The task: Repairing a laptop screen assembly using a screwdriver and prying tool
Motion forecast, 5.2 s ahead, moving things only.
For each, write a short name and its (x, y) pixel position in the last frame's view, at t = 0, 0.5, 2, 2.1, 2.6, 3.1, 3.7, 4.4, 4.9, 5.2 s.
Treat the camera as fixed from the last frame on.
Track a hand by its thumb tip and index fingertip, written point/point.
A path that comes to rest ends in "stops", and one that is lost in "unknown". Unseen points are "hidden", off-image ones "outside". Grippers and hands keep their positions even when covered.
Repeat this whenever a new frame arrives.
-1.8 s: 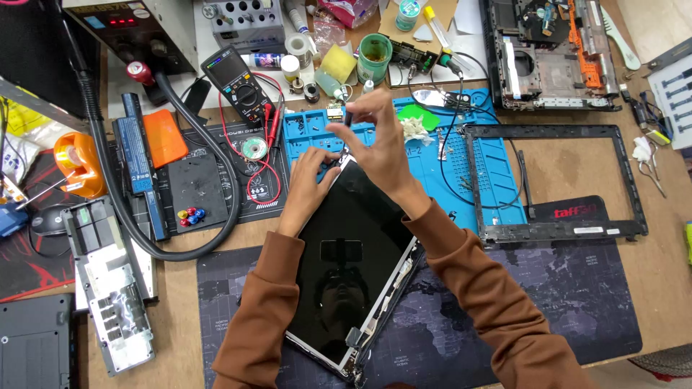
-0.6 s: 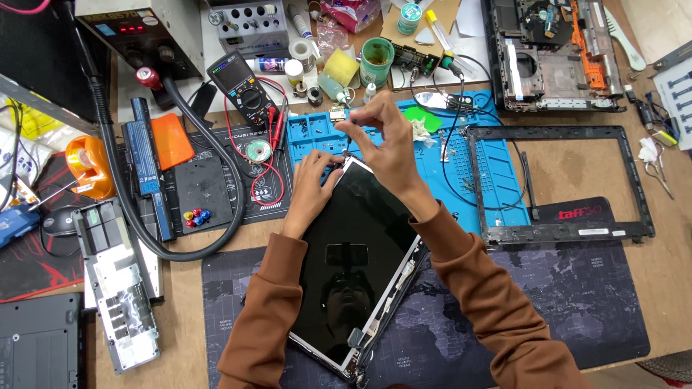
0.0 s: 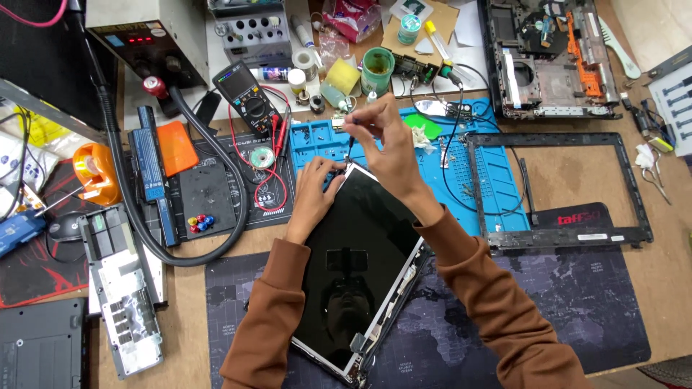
black and blue precision screwdriver: (351, 138) (351, 132) (352, 144) (354, 137) (366, 138) (394, 127) (389, 171) (380, 165) stops
left hand: (344, 176)/(346, 168) (344, 176)/(346, 168) (344, 178)/(346, 168) (345, 178)/(346, 168) (344, 175)/(346, 166) (344, 174)/(342, 174) (315, 164)/(315, 165) (297, 161)/(296, 160) stops
right hand: (348, 126)/(355, 116) (343, 136)/(352, 121) (354, 138)/(360, 122) (349, 145)/(358, 122) (363, 143)/(377, 115) (394, 131)/(382, 104) (379, 189)/(385, 170) (374, 182)/(386, 172) stops

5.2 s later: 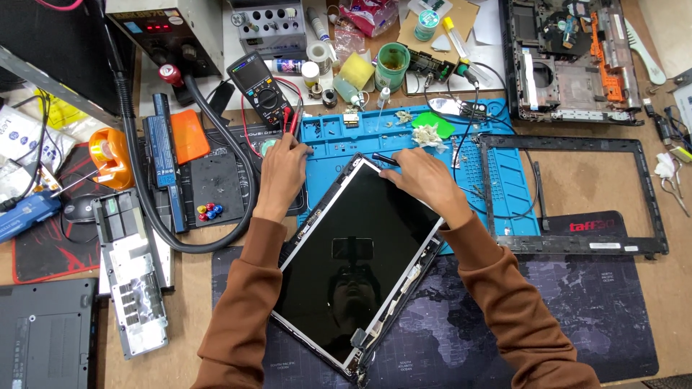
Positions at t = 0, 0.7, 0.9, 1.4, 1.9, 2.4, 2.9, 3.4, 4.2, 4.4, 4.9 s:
laptop screen assembly: (351, 266) (356, 267) (360, 268) (362, 264) (358, 262) (365, 269) (387, 289) (384, 292) (388, 307) (390, 308) (394, 309)
black and blue precision screwdriver: (387, 161) (397, 163) (402, 168) (459, 181) (458, 191) (451, 187) (442, 205) stops
green plastic prying card: (434, 124) (434, 124) (434, 124) (434, 124) (434, 124) (434, 124) (434, 124) (430, 120) (454, 146) (463, 203) (456, 210)
left hand: (302, 158)/(311, 156) (319, 163)/(324, 159) (342, 171)/(345, 165) (343, 174)/(344, 165) (336, 171)/(340, 169) (342, 176)/(354, 176) (360, 188)/(361, 204) (370, 180)/(370, 205) (383, 193)/(387, 207) (391, 195)/(402, 211) (398, 193)/(407, 211)
right hand: (386, 177)/(396, 169) (394, 172)/(398, 175) (401, 176)/(400, 179) (442, 187)/(438, 181) (438, 201)/(436, 205) (428, 187)/(423, 201) (417, 169)/(420, 147) (442, 122)/(445, 118) (466, 154)/(448, 155) (454, 203)/(440, 167) (436, 208)/(423, 182)

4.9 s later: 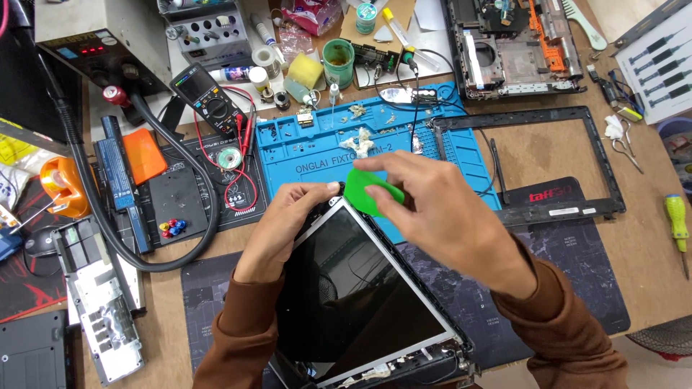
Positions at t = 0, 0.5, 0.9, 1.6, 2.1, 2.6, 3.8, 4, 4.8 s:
black and blue precision screwdriver: (404, 207) (404, 207) (386, 179) (471, 119) (454, 121) (459, 119) (453, 120) (449, 123) (446, 125)
left hand: (340, 185)/(352, 201) (333, 181)/(339, 197) (343, 178)/(348, 193) (350, 194)/(338, 214) (354, 201)/(348, 213) (357, 197)/(350, 212) (359, 191)/(342, 210) (357, 191)/(337, 209) (352, 186)/(331, 204)
right hand: (369, 194)/(354, 170) (388, 149)/(375, 146) (401, 191)/(386, 172) (470, 123)/(571, 65) (446, 136)/(529, 76) (443, 133)/(519, 72) (479, 104)/(512, 77) (482, 103)/(509, 72) (472, 105)/(509, 75)

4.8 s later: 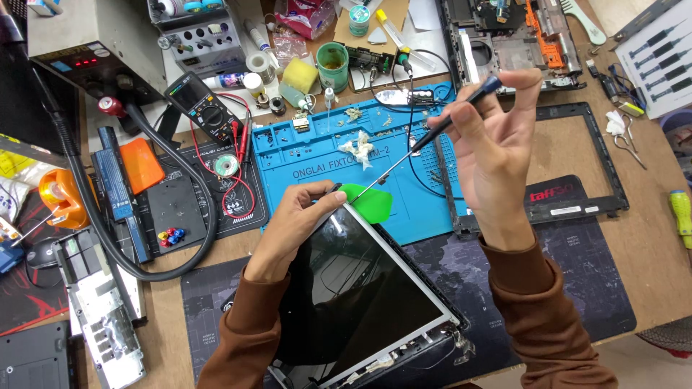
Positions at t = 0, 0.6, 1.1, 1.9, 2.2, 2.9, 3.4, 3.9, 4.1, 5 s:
laptop screen assembly: (346, 294) (347, 293) (348, 293) (329, 281) stops
black and blue precision screwdriver: (426, 139) (424, 137) (422, 133) (429, 141) (421, 146) (372, 150) (371, 148) (381, 146) (385, 147) (394, 151)
left hand: (346, 192)/(324, 211) (346, 192)/(329, 211) (347, 191)/(333, 209) (340, 176)/(336, 185) (330, 176)/(327, 182) (313, 186)/(312, 187) (288, 178)/(289, 178) (276, 159)/(276, 157) (268, 158)/(268, 156) (247, 163)/(254, 160)
right hand: (463, 110)/(500, 78) (452, 114)/(495, 76) (437, 118)/(489, 74) (453, 128)/(492, 109) (444, 135)/(478, 117) (390, 140)/(421, 123) (387, 139)/(422, 120) (397, 137)/(433, 119) (401, 138)/(437, 121) (410, 142)/(447, 126)

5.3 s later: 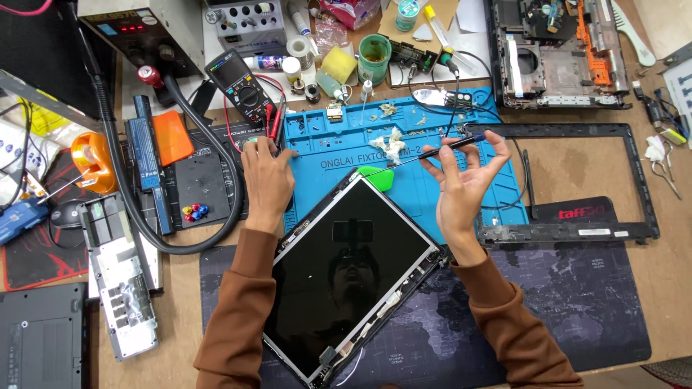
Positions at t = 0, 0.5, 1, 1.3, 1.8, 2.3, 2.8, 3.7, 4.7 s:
black and blue precision screwdriver: (429, 153) (428, 167) (428, 198) stops
green plastic prying card: (378, 178) (378, 178) (378, 178) (378, 178) (378, 178) (378, 178) (378, 178) (378, 178) (407, 190)
thin metal hinge bracket: hidden hidden (400, 211) (403, 212) (441, 234) (527, 108) (464, 98) (468, 87) (468, 87)
left hand: (281, 157)/(292, 161) (345, 173)/(343, 172) (372, 168)/(369, 166) (359, 153)/(351, 152) (368, 124)/(362, 122) (418, 146)/(424, 131) (417, 141)/(425, 132) (389, 142)/(393, 135) (323, 205)/(324, 193)
right hand: (447, 147)/(489, 134) (424, 172)/(420, 161) (407, 220)/(409, 222) (412, 236)/(413, 209) (465, 244)/(447, 240) (502, 155)/(502, 153) (461, 107)/(465, 105) (476, 126)/(471, 122) (395, 168)/(387, 185)

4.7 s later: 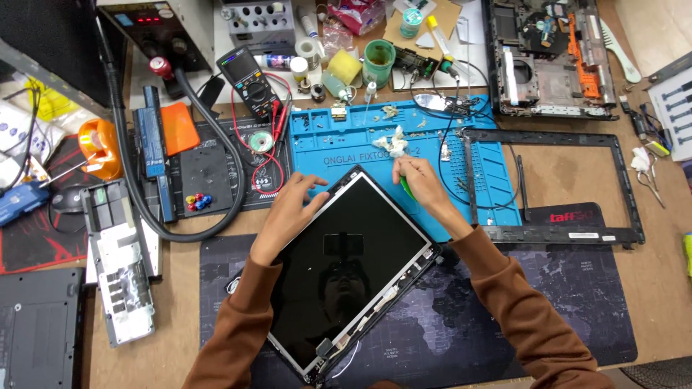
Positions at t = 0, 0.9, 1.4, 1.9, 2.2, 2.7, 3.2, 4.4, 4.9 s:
laptop screen assembly: (335, 270) (331, 279) (326, 249) (312, 223) (299, 234) (336, 249) (335, 255) (335, 285) (338, 291)
green plastic prying card: (408, 187) (412, 213) (423, 214) (451, 240) (449, 298) (417, 315) (422, 221) stops
left hand: (326, 197)/(327, 186) (261, 274)/(254, 271) (210, 221)/(234, 213) (223, 183)/(218, 153) (267, 147)/(280, 121) (353, 152)/(370, 148) (350, 161)/(348, 168) (366, 202)/(363, 196) (369, 217)/(367, 198)
right hand: (397, 165)/(389, 181) (380, 198)/(384, 193) (384, 178)/(400, 186) (403, 209)/(414, 185) (389, 278)/(397, 277) (341, 298)/(342, 288) (403, 200)/(402, 210) (409, 204)/(400, 200) (411, 202)/(401, 204)

